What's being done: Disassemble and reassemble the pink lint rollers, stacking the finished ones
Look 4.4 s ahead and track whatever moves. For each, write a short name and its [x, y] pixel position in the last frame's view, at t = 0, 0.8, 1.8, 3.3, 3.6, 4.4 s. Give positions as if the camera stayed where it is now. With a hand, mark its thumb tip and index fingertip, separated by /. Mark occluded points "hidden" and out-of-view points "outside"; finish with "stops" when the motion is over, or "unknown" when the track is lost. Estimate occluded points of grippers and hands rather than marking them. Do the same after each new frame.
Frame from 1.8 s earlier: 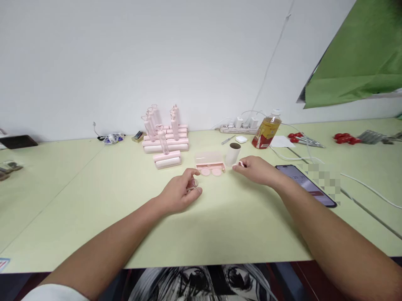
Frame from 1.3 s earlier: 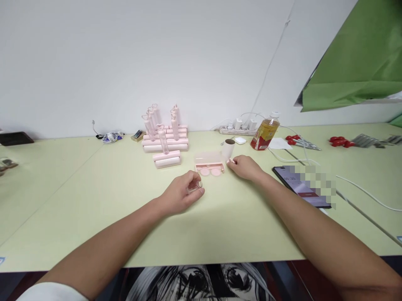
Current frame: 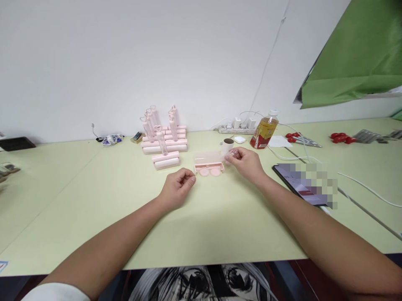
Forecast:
white lint roll: [167, 163] [167, 161] [177, 173] [187, 167] [197, 175] [197, 176]
pink roller frame: [166, 156] [165, 155] [179, 163] [194, 174] [200, 188] [201, 190]
clear handle tube: [163, 145] [162, 145] [178, 143] [212, 199] [210, 211] [204, 215]
pink heart-loop handle cap: [160, 133] [160, 132] [176, 119] [226, 219] [220, 233] [209, 242]
left hand: [195, 178]/[193, 182] [167, 163]/[155, 150] [174, 174]/[172, 148] [194, 173]/[194, 165] [201, 186]/[199, 176] [202, 185]/[203, 176]
right hand: [227, 156]/[229, 157] [223, 156]/[231, 160] [225, 160]/[222, 157] [208, 188]/[202, 173] [213, 179]/[212, 167] [208, 183]/[218, 175]

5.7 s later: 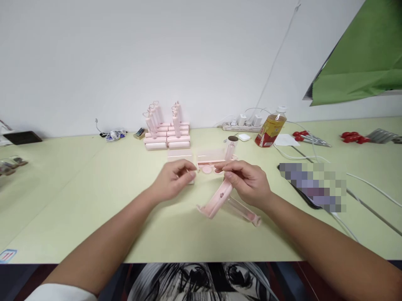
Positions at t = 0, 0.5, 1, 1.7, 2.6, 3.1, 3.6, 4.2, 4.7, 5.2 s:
pink roller frame: [217, 199] [202, 192] [171, 160] [183, 165] [179, 164] stops
clear handle tube: [239, 207] [219, 192] [212, 172] [198, 199] [200, 181] [203, 184] [167, 150] [160, 148] [163, 150] [162, 150]
pink heart-loop handle cap: [254, 219] hidden hidden [213, 198] [217, 184] [216, 183] [227, 162] [211, 179] [210, 183] [203, 205]
left hand: [195, 173]/[195, 172] [209, 191]/[214, 189] [179, 159]/[177, 157] [181, 163]/[179, 158] [196, 184]/[197, 176] [206, 191]/[204, 182] [169, 157]/[171, 152] [162, 150]/[157, 142] [167, 143]/[159, 134] [207, 187]/[203, 195]
right hand: [226, 173]/[221, 172] [217, 185]/[211, 166] [218, 177]/[216, 179] [211, 204]/[201, 199] [209, 181]/[208, 184] [212, 181]/[205, 185] [228, 161]/[219, 161] [210, 180]/[214, 182] [209, 182]/[212, 184] [207, 183]/[213, 183]

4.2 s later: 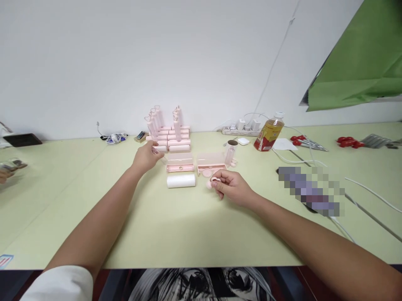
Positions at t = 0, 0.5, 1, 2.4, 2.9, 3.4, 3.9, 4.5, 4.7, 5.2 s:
white lint roll: [181, 181] [181, 181] [181, 181] [181, 181] [190, 185] [197, 177] [195, 176] [198, 178] [198, 178] [201, 176]
pink heart-loop handle cap: [212, 182] [211, 186] [204, 208] [162, 163] [165, 162] stops
round pink end cap: hidden hidden hidden hidden hidden [213, 181] [212, 183] [201, 195] stops
left hand: [163, 153]/[158, 145] [168, 146]/[160, 137] [207, 190]/[204, 199] [162, 163]/[158, 163] [183, 192]/[187, 184] [193, 181]/[182, 168] [192, 179]/[180, 167] [193, 180]/[181, 170] [194, 183]/[181, 171] [194, 187]/[182, 176]
right hand: [210, 183]/[214, 185] [209, 185]/[212, 187] [208, 186]/[214, 186] [202, 194]/[193, 177] [204, 190]/[196, 181] [209, 183]/[203, 175] [208, 189]/[202, 173] [204, 186]/[202, 180] [206, 185]/[202, 180] [212, 176]/[207, 173]

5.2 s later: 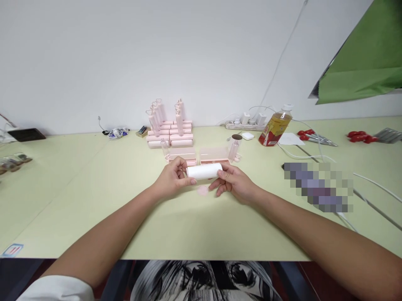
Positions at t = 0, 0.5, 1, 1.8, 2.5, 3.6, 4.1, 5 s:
white lint roll: [204, 171] [220, 156] [220, 157] [218, 158] [218, 158] [140, 144] [155, 152] [155, 152]
round pink end cap: [203, 191] [203, 191] [203, 191] [190, 167] stops
round pink end cap: [186, 172] [184, 178] hidden hidden [177, 175] [175, 169] stops
left hand: [197, 183]/[185, 171] [190, 183]/[184, 182] [181, 187]/[186, 178] [188, 169]/[188, 172] [174, 178]/[170, 184] [133, 140]/[131, 135] [159, 149]/[154, 143] [189, 179]/[189, 185]
right hand: [215, 172]/[209, 168] [233, 155]/[227, 157] [233, 156]/[227, 158] [231, 157]/[226, 159] [231, 158]/[226, 159] [210, 191]/[203, 177] [209, 196]/[202, 186] [210, 196]/[203, 189]

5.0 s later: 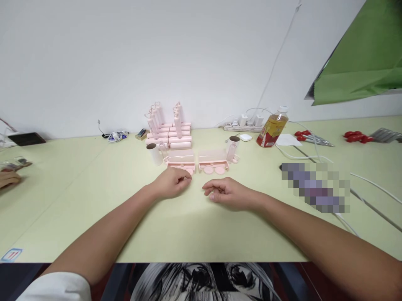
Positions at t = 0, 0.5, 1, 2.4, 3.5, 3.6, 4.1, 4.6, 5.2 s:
left hand: [188, 181]/[188, 186] [189, 184]/[182, 187] [192, 181]/[190, 181] [198, 190]/[198, 189] stops
right hand: [209, 197]/[202, 191] [210, 198]/[203, 194] [208, 198]/[203, 193] [209, 197]/[203, 192] [209, 197]/[203, 192] [209, 197]/[203, 193] [209, 197]/[203, 192] [211, 192]/[215, 195] [211, 194]/[207, 192]

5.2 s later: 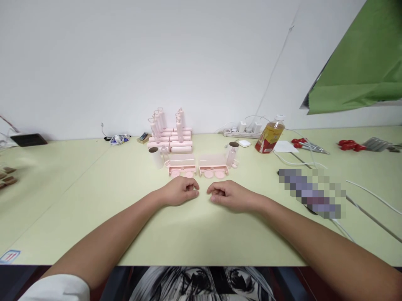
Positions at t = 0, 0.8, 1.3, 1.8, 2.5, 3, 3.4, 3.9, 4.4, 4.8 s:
white lint roll: [156, 157] [157, 157] [194, 170] [222, 185] [218, 189] [216, 194] [216, 196] [216, 197] [216, 196] [217, 193]
round pink end cap: [189, 175] [189, 175] [189, 175] [190, 175] [196, 176] [197, 182] [197, 182] [204, 187] [205, 183] [207, 180]
left hand: [199, 194]/[198, 193] [156, 155]/[154, 152] [184, 161]/[181, 167] [192, 184]/[192, 183] [196, 180]/[198, 176] [202, 190]/[202, 181] [200, 186]/[192, 186] [205, 193]/[205, 185] [209, 205]/[206, 176] [208, 204]/[206, 181]
right hand: [211, 199]/[207, 197] [212, 200]/[208, 196] [210, 197]/[209, 166] [215, 194]/[212, 185] [212, 199]/[212, 193] [211, 201]/[213, 196] [210, 204]/[211, 198] [209, 207]/[205, 197] [211, 202]/[207, 195] [212, 198]/[206, 192]

